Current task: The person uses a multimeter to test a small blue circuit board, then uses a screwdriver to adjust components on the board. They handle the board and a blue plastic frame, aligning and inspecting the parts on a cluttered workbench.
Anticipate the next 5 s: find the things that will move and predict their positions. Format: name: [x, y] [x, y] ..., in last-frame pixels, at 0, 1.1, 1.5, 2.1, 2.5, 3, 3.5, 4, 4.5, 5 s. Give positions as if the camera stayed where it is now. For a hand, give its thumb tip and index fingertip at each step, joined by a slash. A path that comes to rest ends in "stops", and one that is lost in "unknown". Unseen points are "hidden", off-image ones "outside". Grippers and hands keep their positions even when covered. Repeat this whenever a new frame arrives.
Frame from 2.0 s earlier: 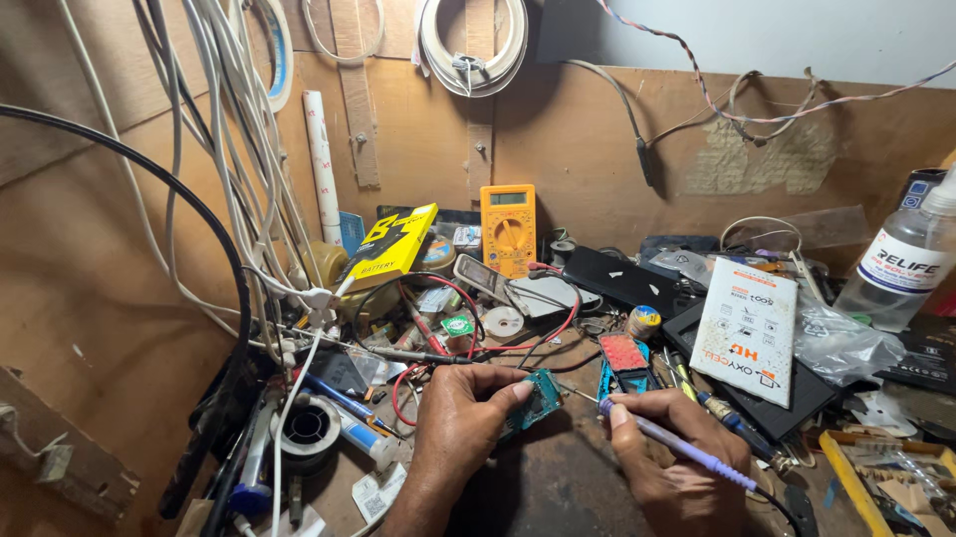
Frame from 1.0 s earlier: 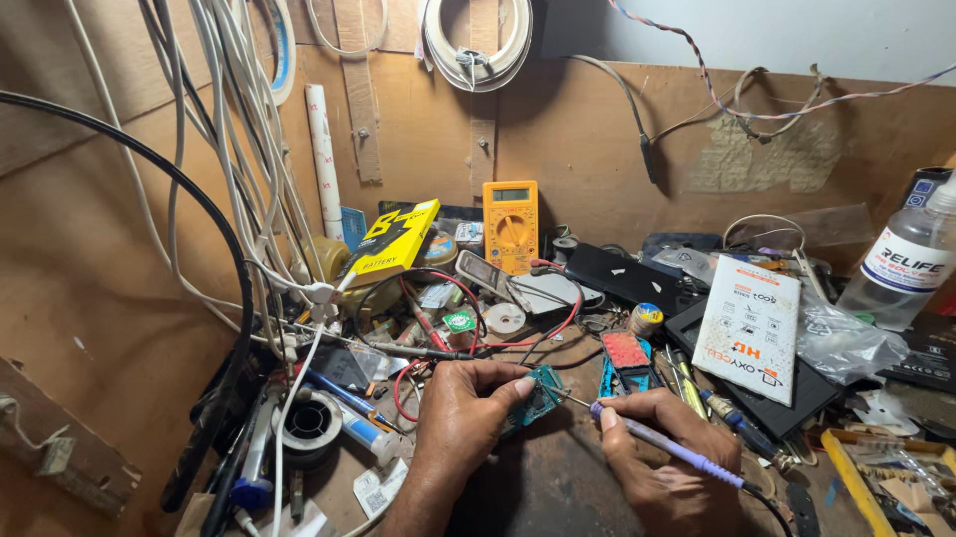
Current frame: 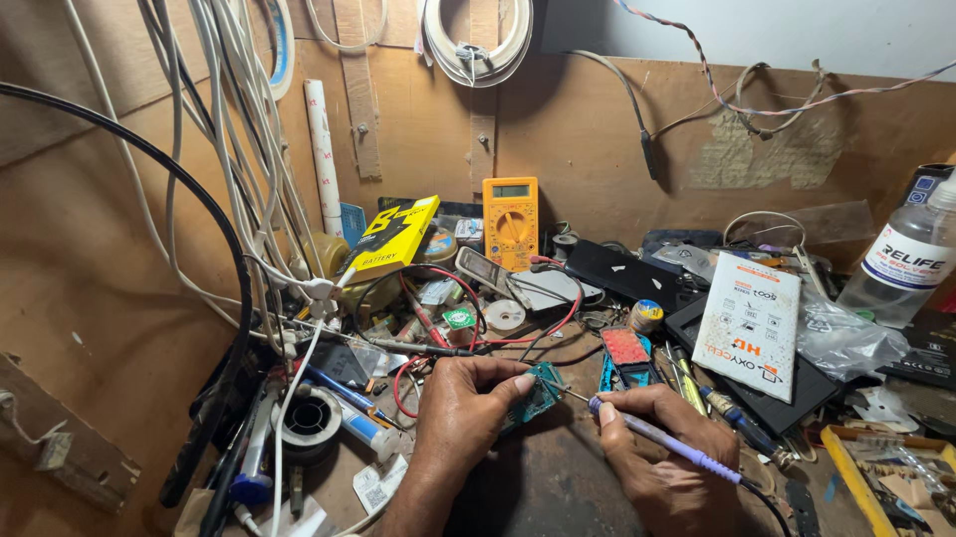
purple-handled soldering iron: [654, 434] [664, 435] [656, 434] [654, 434] [654, 434] [656, 434] [679, 424] [685, 408] [834, 413] outside
left hand: [529, 381]/[527, 372] [529, 382]/[527, 374] [530, 382]/[526, 371] [531, 380]/[529, 370] [531, 381]/[530, 371] [532, 381]/[530, 371] [531, 381]/[529, 371] [527, 375]/[527, 367] [533, 366]/[519, 356] [543, 418]/[520, 360]
right hand: [608, 411]/[612, 399] [614, 407]/[620, 397] [607, 409]/[613, 398] [604, 410]/[609, 397] [604, 410]/[608, 397] [606, 408]/[610, 398] [632, 396]/[632, 386] [641, 382]/[650, 367] [773, 380]/[788, 377] outside

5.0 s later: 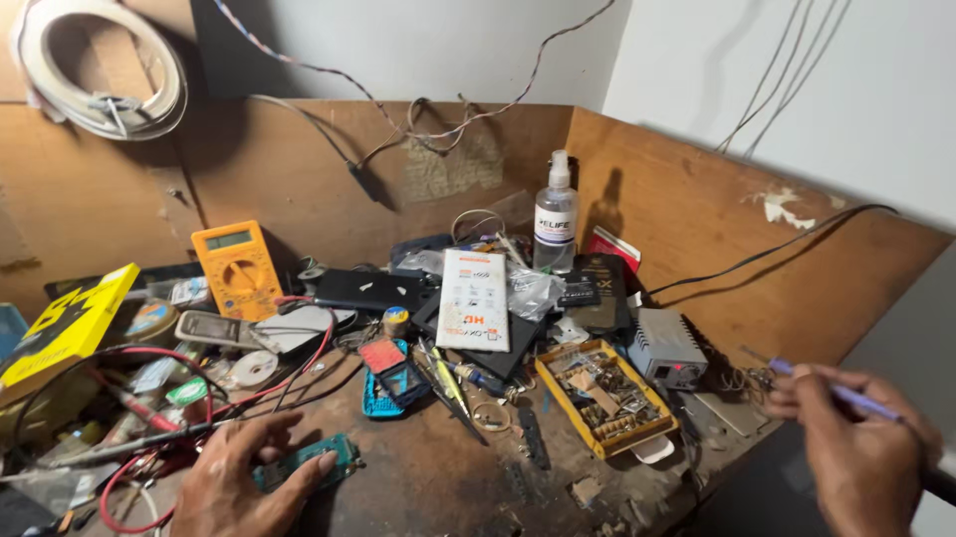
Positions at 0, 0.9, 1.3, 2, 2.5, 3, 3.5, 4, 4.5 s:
small teal circuit board: [306, 464] [312, 463] [320, 460] [317, 466] [310, 453] [319, 448] [421, 354] [441, 340] [443, 336]
purple-handled soldering iron: [829, 388] [757, 386] [721, 359] hidden hidden hidden hidden hidden hidden
left hand: [330, 462]/[293, 414] [336, 475]/[313, 422] [343, 470]/[316, 418] [316, 467]/[303, 409] [295, 447]/[266, 395] [302, 442]/[282, 397] [302, 425]/[298, 407] [383, 392]/[341, 391] [425, 395]/[343, 370]
right hand: [806, 370]/[804, 371] [729, 374]/[726, 407] [727, 364]/[731, 403] [374, 365]/[382, 377] [309, 493]/[293, 409] [316, 482]/[310, 416] [394, 368]/[418, 336] [417, 350]/[449, 326] [420, 345]/[452, 323]

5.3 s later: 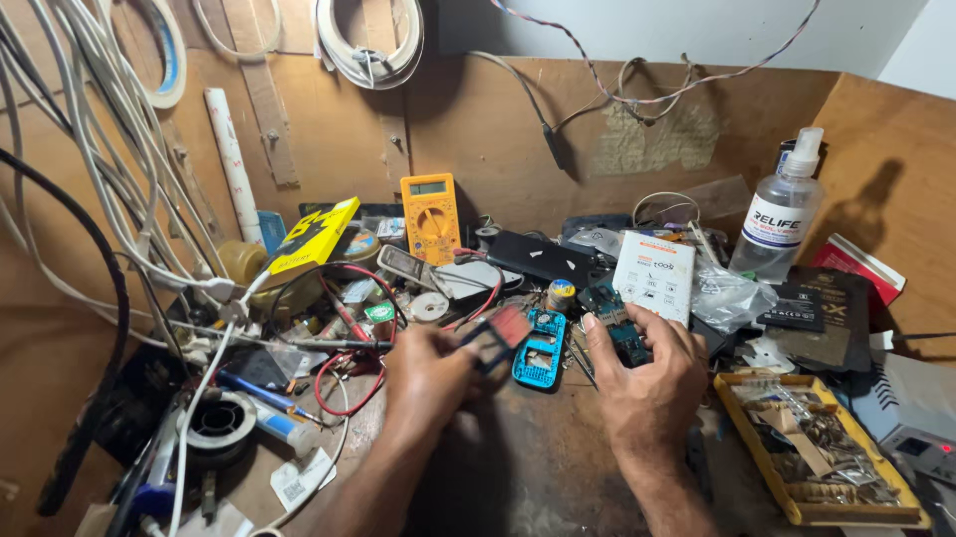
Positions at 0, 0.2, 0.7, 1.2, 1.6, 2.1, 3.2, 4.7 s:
small teal circuit board: [615, 324] [614, 324] [609, 327] [603, 329] [594, 331] [581, 338] [556, 331] [530, 342]
black phone cover with red keypad: [491, 342] [466, 353] [447, 373] [463, 360] [475, 350] [478, 342] [492, 359] [510, 379]
left hand: [474, 349]/[464, 355] [438, 355]/[429, 356] [538, 352]/[513, 328] [514, 356]/[496, 334] [478, 366]/[444, 347] [468, 320]/[475, 323] [502, 353]/[477, 310] [463, 327]/[492, 326]
right hand: [590, 327]/[629, 312] [586, 323]/[626, 311] [582, 329]/[621, 314] [576, 330]/[614, 314] [567, 334]/[603, 312] [550, 346]/[584, 311] [532, 346]/[559, 309] [541, 330]/[542, 315]

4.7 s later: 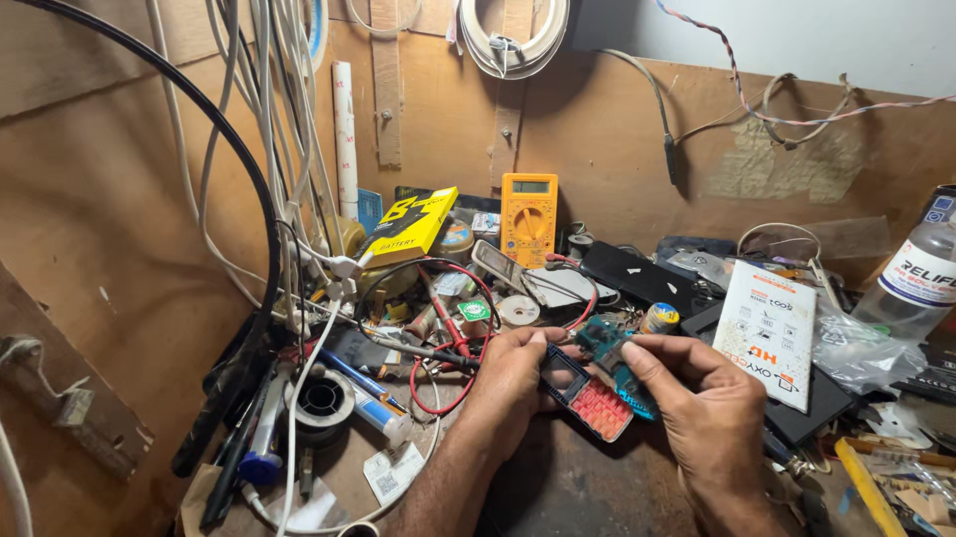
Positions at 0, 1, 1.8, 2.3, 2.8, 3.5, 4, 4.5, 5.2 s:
small teal circuit board: [615, 362] [578, 380] [578, 368] [586, 365] [591, 375] [593, 378] [597, 378] [592, 369] [576, 360]
black phone cover with red keypad: [583, 395] [571, 390] [575, 378] [587, 351] [594, 363] [598, 368] [602, 368] [592, 357] [574, 368]
left hand: [539, 334]/[567, 337] [549, 337]/[561, 325] [559, 348]/[559, 334] [558, 340]/[565, 330] [569, 347]/[577, 345] [578, 353]/[580, 352] [577, 350]/[578, 347] [563, 339]/[562, 335] [563, 347]/[560, 341]
right hand: [631, 351]/[632, 336] [605, 366]/[613, 354] [594, 384]/[612, 338] [618, 367]/[622, 356] [599, 373]/[608, 363] [594, 378]/[606, 366] [597, 377]/[608, 361] [604, 366]/[616, 345] [620, 365]/[633, 337]

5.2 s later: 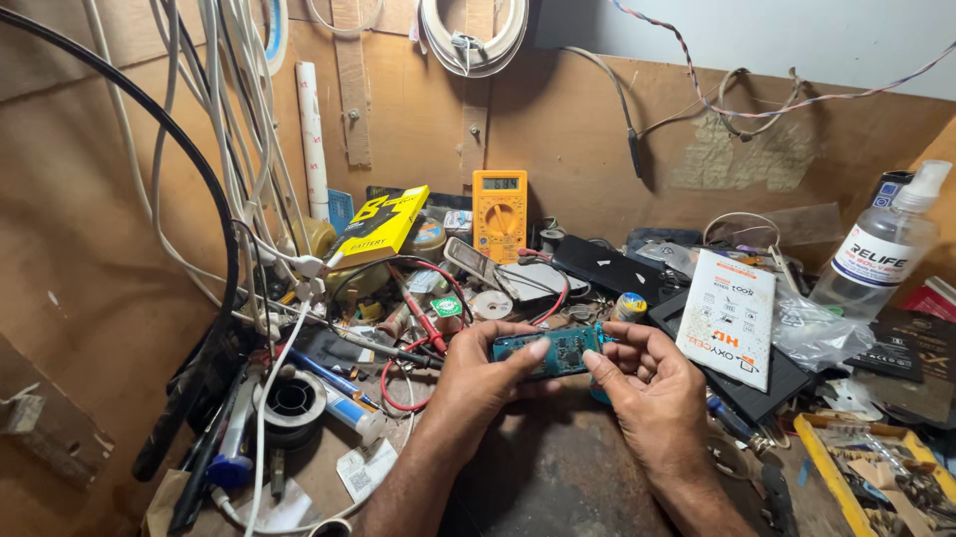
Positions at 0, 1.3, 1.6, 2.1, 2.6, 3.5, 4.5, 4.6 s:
small teal circuit board: [550, 354] [538, 346] [529, 343] [522, 344] stops
black phone cover with red keypad: [548, 361] [537, 359] [531, 357] [526, 353] [517, 349] [530, 349] stops
blue plastic phone frame: [606, 364] [606, 364] [606, 364] [606, 364] [606, 364] [606, 364] [624, 364] [628, 365]
left hand: [536, 341]/[534, 335] [537, 340]/[535, 332] [532, 337]/[534, 326] [525, 330]/[531, 330] [514, 325]/[522, 326] [530, 327]/[525, 323] [521, 325]/[521, 322] [520, 326]/[520, 324]
right hand: [592, 356]/[604, 328] [700, 390]/[700, 388] [778, 408]/[792, 410] [760, 444]/[772, 442] [675, 430]/[707, 437] [573, 375]/[604, 358] [607, 391]/[662, 375] [621, 387]/[669, 369]

